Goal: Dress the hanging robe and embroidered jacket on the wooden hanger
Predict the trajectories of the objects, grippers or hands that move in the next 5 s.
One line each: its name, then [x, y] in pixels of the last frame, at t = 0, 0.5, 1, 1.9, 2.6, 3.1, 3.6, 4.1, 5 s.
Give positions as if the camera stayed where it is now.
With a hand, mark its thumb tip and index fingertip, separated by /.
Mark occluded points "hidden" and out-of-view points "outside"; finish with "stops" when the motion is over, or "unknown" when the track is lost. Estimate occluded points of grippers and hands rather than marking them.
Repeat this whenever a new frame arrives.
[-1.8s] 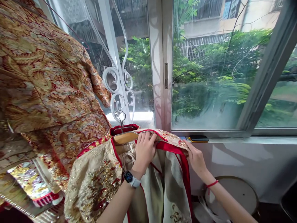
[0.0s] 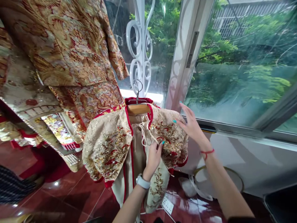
cream embroidered jacket with red trim: [138, 142] [136, 144] [138, 143] [133, 144] [137, 144] [137, 143] [139, 143] [138, 142] [133, 146]
left hand: [162, 142]/[163, 147] [151, 147]/[151, 147] [150, 164]/[153, 162] [147, 143]/[149, 140] [144, 140]/[149, 135] [158, 130]/[177, 119] [165, 121]/[175, 113] [173, 115]/[170, 112] [171, 112]/[169, 111]
right hand: [179, 121]/[178, 111] [172, 118]/[171, 119] [174, 112]/[172, 115] [172, 115]/[171, 119] [181, 145]/[182, 139] [181, 150]/[178, 144] [185, 153]/[189, 146] [190, 154]/[186, 153] [169, 160]/[170, 149]

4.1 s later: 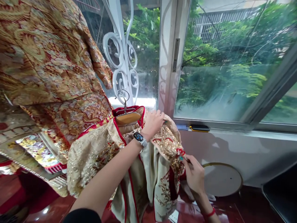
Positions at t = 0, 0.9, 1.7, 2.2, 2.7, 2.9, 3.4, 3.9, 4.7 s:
cream embroidered jacket with red trim: [130, 156] [126, 160] [125, 157] [126, 158] [122, 164] [124, 162] [133, 162] [131, 163] [134, 160]
left hand: [164, 121]/[162, 118] [162, 119]/[161, 117] [162, 118]/[162, 113] [159, 113]/[159, 113] [163, 118]/[165, 117] [144, 146]/[144, 143] [115, 173]/[112, 171] [128, 180]/[132, 173] [110, 209]/[104, 210]
right hand: [185, 161]/[182, 161] [166, 168]/[167, 157] [169, 158]/[170, 148] [161, 181]/[156, 166] [154, 174]/[150, 159] [155, 175]/[153, 166] [158, 182]/[157, 181] [145, 184]/[142, 184] [161, 178]/[164, 176]

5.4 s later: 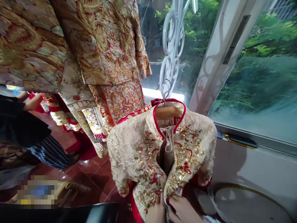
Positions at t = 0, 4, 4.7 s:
left hand: [157, 206]/[162, 192] [162, 199]/[157, 199] [160, 198]/[157, 200]
right hand: [173, 208]/[166, 208] [165, 204]/[164, 199] [164, 203]/[163, 200]

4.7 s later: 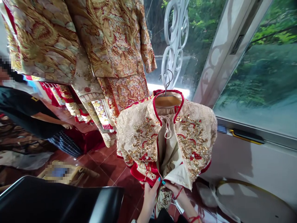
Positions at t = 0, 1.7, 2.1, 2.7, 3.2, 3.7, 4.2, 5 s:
left hand: [160, 179]/[158, 181] [158, 180]/[157, 180] [157, 182]/[157, 182] [158, 183]/[157, 186] [157, 184]/[158, 185] [160, 178]/[161, 184] [156, 179]/[159, 178] [154, 169]/[158, 170]
right hand: [163, 184]/[163, 182] [160, 178]/[158, 180] unknown

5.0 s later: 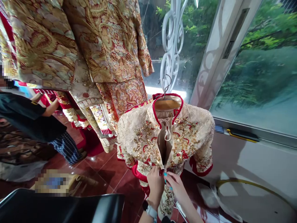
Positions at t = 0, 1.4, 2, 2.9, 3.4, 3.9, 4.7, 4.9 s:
cream embroidered jacket with red trim: [165, 142] [164, 143] [164, 140] [165, 142] [163, 148] [160, 143] [171, 141] [168, 140]
left hand: [157, 173]/[161, 174] [164, 149]/[166, 149] [117, 133]/[115, 130] [137, 168]/[138, 170] [138, 175]/[140, 179] [151, 169]/[151, 165] [192, 98]/[187, 105] [200, 103]/[193, 103]
right hand: [163, 174]/[166, 182] [168, 130]/[168, 137] [209, 114]/[207, 111] [192, 156]/[191, 160] unknown

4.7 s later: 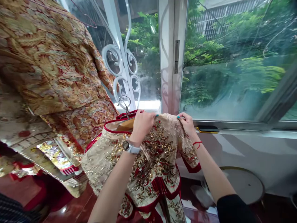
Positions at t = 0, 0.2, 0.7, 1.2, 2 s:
cream embroidered jacket with red trim: [145, 162] [142, 162] [134, 164] [132, 164] [136, 161]
left hand: [154, 115]/[153, 121] [162, 118]/[158, 118] [172, 122]/[165, 122] [171, 123]/[164, 124] [168, 124]/[167, 122]
right hand: [177, 116]/[178, 119] [183, 127]/[182, 127] [170, 165]/[169, 167] [186, 168]/[189, 166] [179, 144]/[178, 130]

